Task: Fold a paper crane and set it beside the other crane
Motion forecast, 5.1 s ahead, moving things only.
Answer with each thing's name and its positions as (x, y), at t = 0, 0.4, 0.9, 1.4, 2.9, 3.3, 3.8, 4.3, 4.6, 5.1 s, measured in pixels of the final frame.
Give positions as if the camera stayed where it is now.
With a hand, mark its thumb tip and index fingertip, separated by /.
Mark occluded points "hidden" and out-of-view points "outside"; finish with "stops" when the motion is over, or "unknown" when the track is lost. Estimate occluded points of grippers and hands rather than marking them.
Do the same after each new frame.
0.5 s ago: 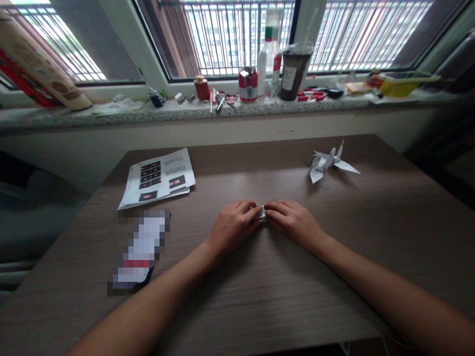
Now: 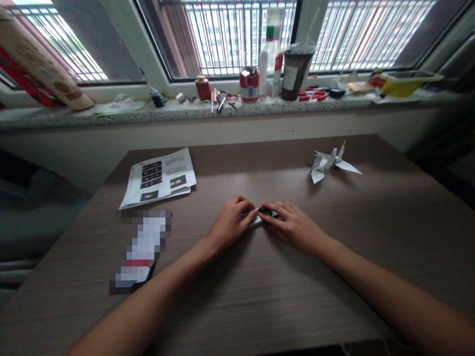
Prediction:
partly folded printed paper: (260, 216) (258, 215) (258, 215) (267, 215) (266, 211) (266, 211) (266, 211) (260, 206) (261, 208) (263, 214)
left hand: (256, 211)/(256, 213) (251, 213)/(256, 212) (252, 215)/(257, 214) (265, 245)/(268, 217) (262, 248)/(267, 216) (257, 246)/(263, 217) (258, 242)/(263, 217) (269, 246)/(269, 218) (260, 232)/(262, 209) (260, 230)/(265, 213)
right hand: (269, 225)/(258, 217) (269, 229)/(256, 217) (269, 233)/(258, 215) (271, 233)/(263, 205) (268, 233)/(263, 203) (273, 225)/(269, 197) (280, 221)/(271, 201) (278, 226)/(269, 206) (277, 234)/(265, 217) (278, 225)/(263, 212)

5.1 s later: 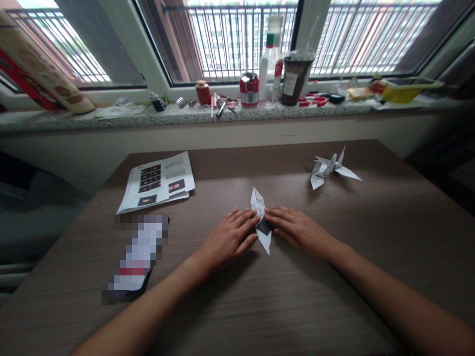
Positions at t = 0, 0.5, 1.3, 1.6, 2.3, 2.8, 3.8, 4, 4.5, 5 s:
partly folded printed paper: (262, 221) (262, 224) (263, 229) (261, 230) (261, 231) (262, 231) (261, 231) (260, 230) (255, 218) (256, 219)
left hand: (258, 237)/(263, 219) (254, 238)/(263, 222) (257, 234)/(261, 226) (254, 231)/(257, 230) (255, 230)/(257, 230) (255, 229)/(256, 228) (255, 223)/(255, 223) (255, 223)/(257, 219) (259, 230)/(254, 222) (253, 231)/(253, 222)
right hand: (277, 232)/(262, 219) (276, 229)/(263, 225) (272, 230)/(263, 225) (271, 233)/(263, 229) (270, 232)/(264, 230) (270, 227)/(266, 228) (267, 225)/(264, 221) (267, 224)/(261, 220) (265, 232)/(257, 227) (270, 228)/(260, 219)

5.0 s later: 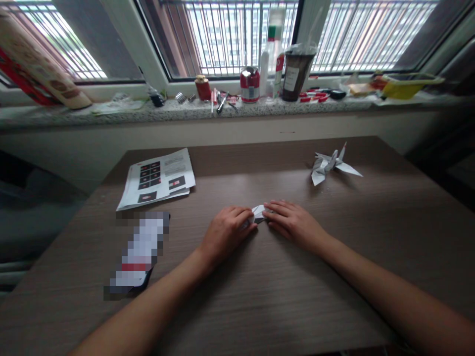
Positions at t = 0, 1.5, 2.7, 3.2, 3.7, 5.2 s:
left hand: (254, 227)/(255, 218) (255, 240)/(263, 221) (258, 244)/(265, 223) (255, 238)/(263, 219) (257, 243)/(265, 223) (258, 244)/(266, 224)
right hand: (272, 224)/(262, 215) (271, 231)/(262, 210) (264, 239)/(258, 209) (264, 240)/(258, 209) (264, 241)/(258, 208) (274, 226)/(274, 197)

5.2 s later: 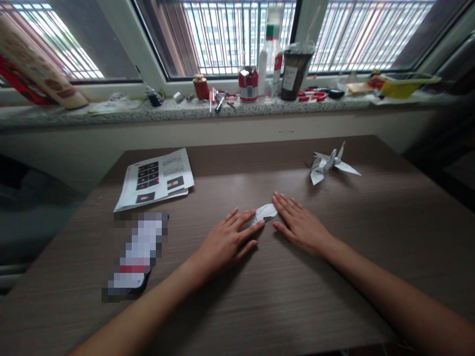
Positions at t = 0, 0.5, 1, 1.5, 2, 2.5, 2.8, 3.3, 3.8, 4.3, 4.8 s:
partly folded printed paper: (261, 214) (261, 214) (261, 220) (260, 220) (260, 221) (265, 220) (263, 219) (256, 223) (262, 229) stops
left hand: (257, 244)/(265, 224) (256, 243)/(265, 223) (254, 232)/(255, 222) (255, 234)/(256, 224) (251, 224)/(251, 225) (251, 230)/(260, 224) (252, 232)/(262, 224) (257, 237)/(263, 221) (252, 234)/(260, 224) (252, 234)/(259, 226) (253, 231)/(256, 228)
right hand: (273, 226)/(273, 197) (277, 226)/(265, 212) (274, 227)/(262, 220) (273, 225)/(266, 223) (276, 222)/(268, 220) (274, 216)/(269, 212) (274, 216)/(269, 212) (272, 231)/(259, 221) (273, 227)/(262, 221) (272, 230)/(265, 230) (270, 231)/(264, 230)

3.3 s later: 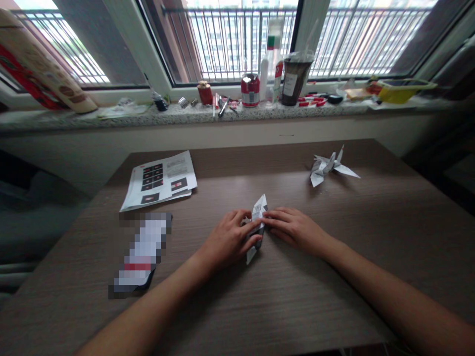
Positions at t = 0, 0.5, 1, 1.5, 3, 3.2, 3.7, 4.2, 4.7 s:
partly folded printed paper: (258, 223) (263, 229) (263, 229) (262, 227) (256, 209) (255, 211) (261, 216) (262, 217) (262, 224)
left hand: (258, 237)/(265, 222) (253, 234)/(262, 224) (254, 234)/(260, 227) (255, 231)/(257, 229) (251, 219)/(253, 215) (258, 225)/(253, 218) (253, 232)/(258, 224) (254, 226)/(255, 215) (257, 225)/(259, 217)
right hand: (273, 231)/(260, 221) (274, 228)/(264, 222) (272, 230)/(266, 230) (271, 232)/(265, 230) (268, 226)/(258, 220) (267, 229)/(258, 224) (272, 217)/(265, 206) (270, 221)/(269, 212) (266, 232)/(267, 224)

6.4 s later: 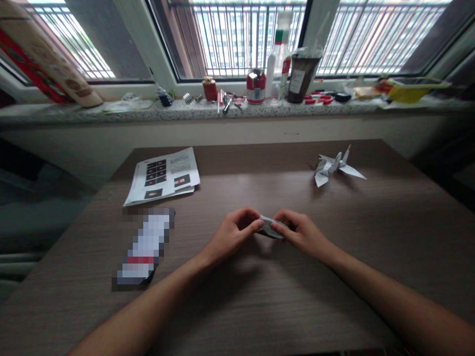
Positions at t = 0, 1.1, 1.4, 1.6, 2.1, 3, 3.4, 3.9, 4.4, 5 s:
left hand: (264, 222)/(261, 224) (258, 231)/(266, 224) (260, 229)/(264, 224) (260, 229)/(265, 225) (261, 232)/(266, 224) (261, 244)/(269, 227) (260, 248)/(269, 227) (260, 248)/(269, 229) (260, 246)/(269, 228) (259, 239)/(268, 225)
right hand: (272, 225)/(274, 231) (277, 215)/(272, 212) (277, 216)/(273, 212) (278, 216)/(278, 215) (277, 214)/(278, 214) (268, 239)/(262, 210) (266, 244)/(260, 212) (276, 233)/(274, 203) (279, 229)/(275, 203) (280, 228)/(271, 223)

